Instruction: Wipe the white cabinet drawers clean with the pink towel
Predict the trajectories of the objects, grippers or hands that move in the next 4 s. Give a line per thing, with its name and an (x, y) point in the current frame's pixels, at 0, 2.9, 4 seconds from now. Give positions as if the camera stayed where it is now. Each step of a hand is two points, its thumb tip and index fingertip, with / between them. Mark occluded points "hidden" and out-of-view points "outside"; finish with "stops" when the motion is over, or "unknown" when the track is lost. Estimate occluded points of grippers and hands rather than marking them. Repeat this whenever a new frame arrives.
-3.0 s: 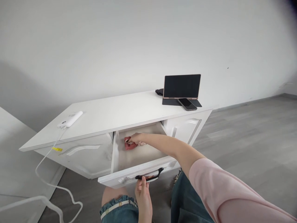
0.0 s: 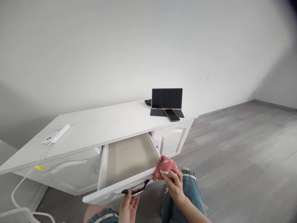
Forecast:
pink towel: (164, 167) (147, 186) (129, 185)
right hand: (169, 175)/(161, 173) (143, 195)/(141, 198) (124, 197)/(125, 196)

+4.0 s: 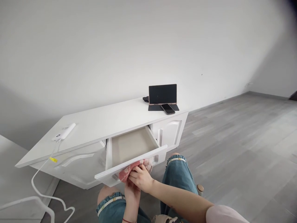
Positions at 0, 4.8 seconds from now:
pink towel: (132, 169) (168, 162)
right hand: (128, 179)/(130, 178) (167, 158)/(167, 159)

